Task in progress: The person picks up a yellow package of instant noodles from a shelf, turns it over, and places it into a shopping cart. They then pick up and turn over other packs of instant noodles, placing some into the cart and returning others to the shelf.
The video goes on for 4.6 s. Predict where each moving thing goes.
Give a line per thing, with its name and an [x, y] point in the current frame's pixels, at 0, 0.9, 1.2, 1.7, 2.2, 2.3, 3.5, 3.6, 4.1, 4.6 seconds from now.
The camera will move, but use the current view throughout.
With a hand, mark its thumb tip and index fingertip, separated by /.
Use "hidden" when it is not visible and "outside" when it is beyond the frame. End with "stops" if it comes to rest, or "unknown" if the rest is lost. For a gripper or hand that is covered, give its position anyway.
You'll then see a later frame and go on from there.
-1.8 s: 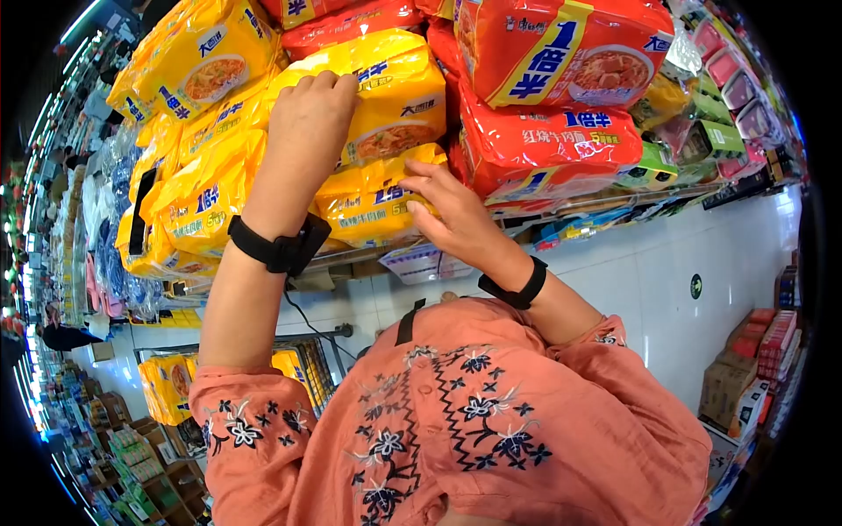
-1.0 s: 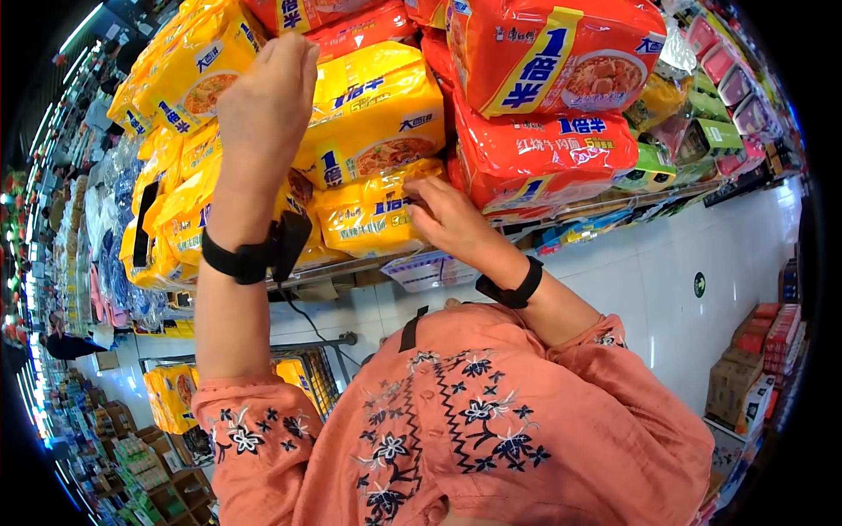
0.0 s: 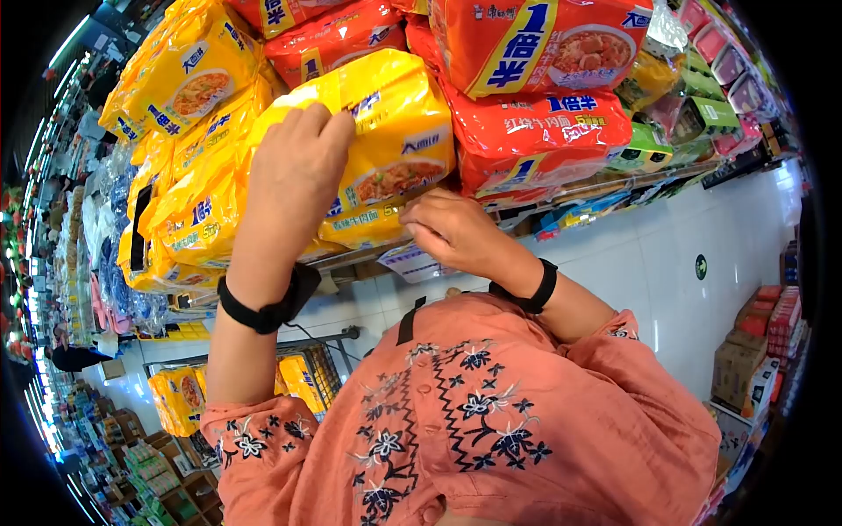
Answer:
yellow instant noodle multipack: [371, 134] [357, 144] [355, 142] [356, 139] [363, 136] [361, 136] [354, 129] [347, 112] [339, 87] [338, 89]
left hand: [341, 144]/[338, 140] [373, 181]/[351, 121] [369, 178]/[345, 121] [345, 170]/[339, 134] [323, 174]/[331, 130] [311, 171]/[325, 126] [274, 111]/[283, 97] [262, 92]/[273, 75] [280, 48]/[281, 44] [284, 58]/[289, 43]
right hand: [417, 229]/[411, 221] [408, 231]/[403, 221] [408, 232]/[403, 220] [403, 224]/[388, 209] [400, 220]/[386, 204] [397, 222]/[385, 206] [383, 214]/[380, 196] [372, 196]/[367, 177] [343, 142]/[353, 136] [343, 140]/[349, 134]

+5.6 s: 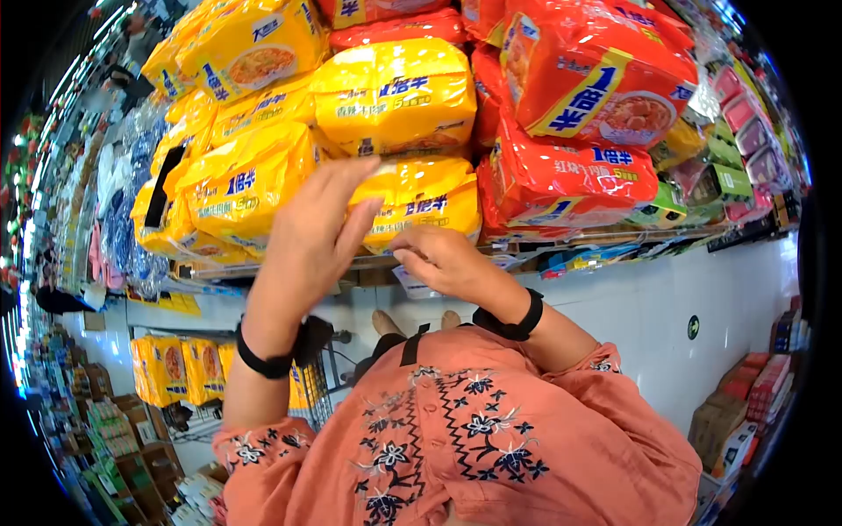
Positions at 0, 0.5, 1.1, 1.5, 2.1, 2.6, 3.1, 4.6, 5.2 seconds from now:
yellow instant noodle multipack: [163, 370] [163, 370] [163, 370] [160, 363] [164, 362] [152, 367] [119, 384] [147, 320] [207, 340]
left hand: [373, 203]/[371, 166] [287, 332]/[292, 332] [168, 405]/[177, 406] [144, 381]/[138, 380] [144, 375]/[144, 377] [131, 380]/[131, 379] [82, 406]/[88, 403] [33, 329]/[47, 305] [38, 395]/[68, 343]
right hand: [403, 255]/[398, 249] [347, 301]/[344, 296] [263, 351]/[262, 345] [245, 355]/[248, 349] [237, 357]/[240, 351] [237, 359]/[239, 353] [177, 387]/[183, 364] [246, 433]/[209, 377] [283, 343]/[231, 327]

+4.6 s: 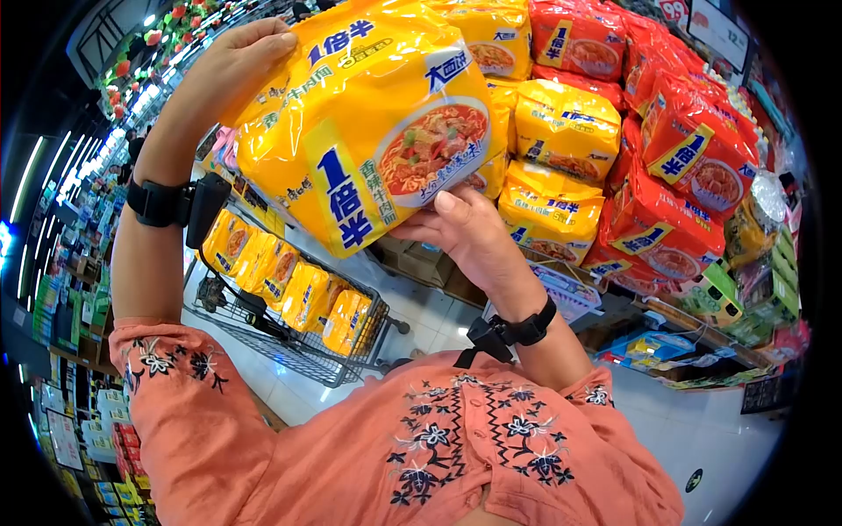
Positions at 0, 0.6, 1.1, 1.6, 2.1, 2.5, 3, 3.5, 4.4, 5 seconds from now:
yellow instant noodle multipack: [364, 125] [403, 167] [462, 184] [476, 198] [494, 212] [493, 218] [498, 225] [471, 165] [504, 161] [521, 159]
left hand: [289, 38]/[300, 47] [377, 15]/[390, 43] [449, 69]/[462, 69] [487, 108]/[476, 102] [509, 120]/[494, 119] [510, 127]/[497, 128] [507, 128]/[480, 84] [500, 131]/[463, 112] [446, 125]/[466, 103] [484, 122]/[499, 100]
right hand: [449, 192]/[408, 173] [494, 173]/[449, 156] unknown

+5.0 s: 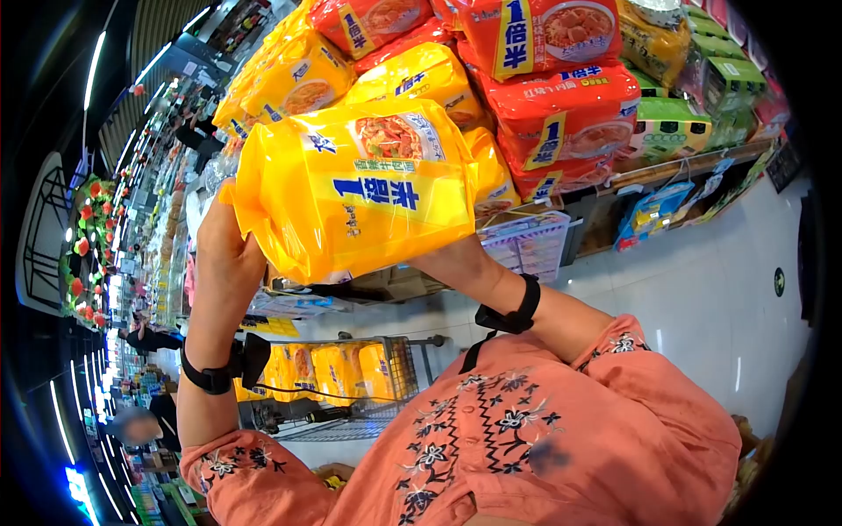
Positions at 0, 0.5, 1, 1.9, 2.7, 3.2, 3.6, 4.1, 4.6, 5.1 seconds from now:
yellow instant noodle multipack: [353, 191] [404, 153] [425, 123] [426, 133] [435, 147] [431, 139] [426, 133] [431, 138] [432, 142] [419, 140]
left hand: [273, 216]/[270, 188] [323, 141]/[316, 139] [344, 106]/[331, 107] [376, 85]/[367, 82] [443, 160]/[424, 103] [447, 148]/[426, 96] [420, 184]/[396, 124] [416, 175]/[402, 124] [408, 179]/[399, 142] [393, 247]/[376, 224]
right hand: [383, 246]/[382, 208] [415, 217]/[419, 190] [434, 185]/[439, 157] [433, 173]/[434, 160] [447, 182]/[445, 211] [450, 183]/[448, 212] [476, 175]/[466, 187] [475, 173]/[471, 183] [499, 183]/[493, 177] [481, 239]/[487, 250]

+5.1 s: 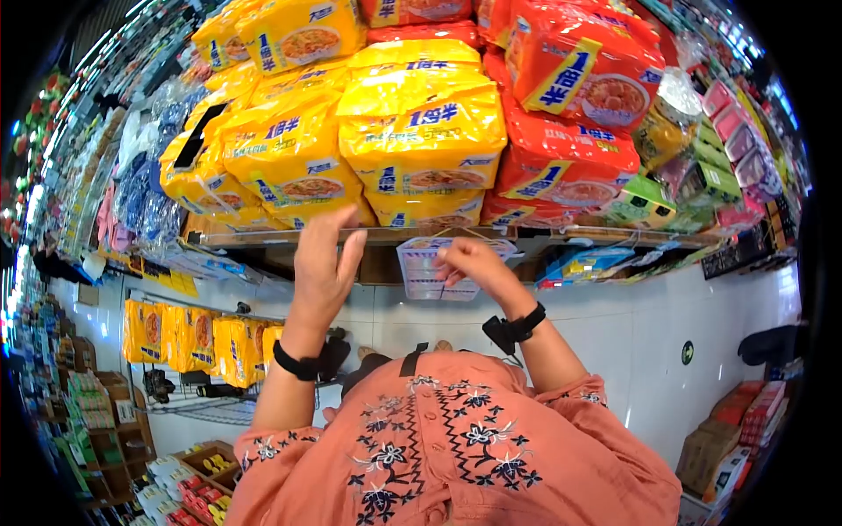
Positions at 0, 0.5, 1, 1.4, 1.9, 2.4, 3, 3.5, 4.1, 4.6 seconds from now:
yellow instant noodle multipack: [145, 331] [145, 331] [145, 331] [142, 324] [147, 325] [144, 323] [116, 303] [192, 304] [237, 304] [246, 305]
left hand: [366, 237]/[353, 207] [297, 338]/[290, 335] [164, 348]/[171, 354] [122, 332]/[120, 333] [130, 326]/[129, 329] [118, 328]/[119, 327] [88, 311]/[87, 302] [138, 291]/[136, 281] [157, 338]/[170, 305] [189, 346]/[171, 315]
right hand: [442, 250]/[444, 263] [348, 293]/[351, 297] [269, 289]/[276, 293] [243, 293]/[252, 297] [241, 289]/[249, 293] [243, 288]/[251, 292] [202, 263]/[214, 287] [214, 256]/[201, 280] [260, 252]/[242, 266] [261, 255]/[241, 267]

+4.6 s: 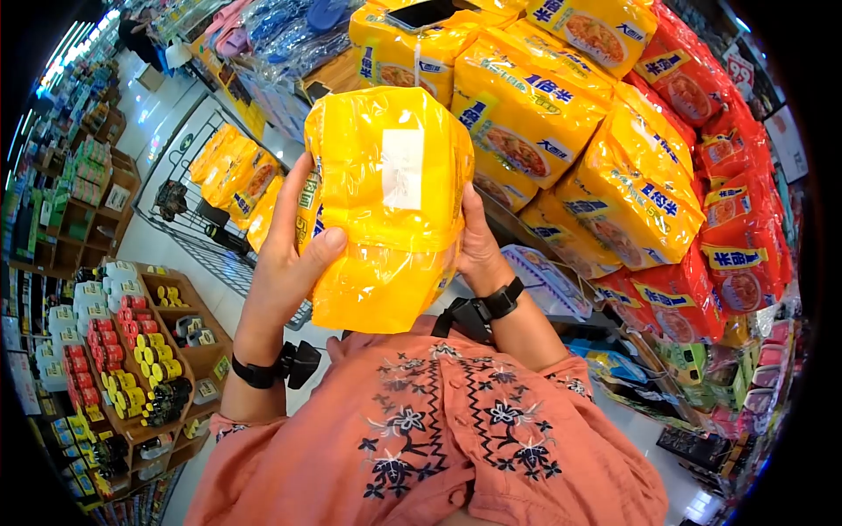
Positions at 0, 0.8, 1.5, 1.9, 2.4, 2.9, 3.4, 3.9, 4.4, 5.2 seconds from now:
yellow instant noodle multipack: [388, 208] [400, 208] [420, 250] [421, 248] [457, 219] [530, 211] [571, 178] [652, 138] [718, 103] [679, 99]
left hand: [339, 226]/[309, 161] [339, 212]/[322, 164] [318, 200]/[365, 188] [348, 216]/[381, 206] [341, 204]/[381, 194] [362, 171]/[413, 153] [451, 141]/[485, 132] [535, 67]/[551, 60] [691, 32]/[691, 59] [665, 55]/[663, 61]
right hand: [468, 183]/[420, 169] [476, 180]/[426, 171] [491, 195]/[438, 195] [511, 203]/[453, 210] [562, 237]/[517, 205] [645, 237]/[614, 207] [633, 233]/[598, 200] [716, 217]/[686, 179] [781, 169]/[758, 133] [718, 136]/[708, 128]

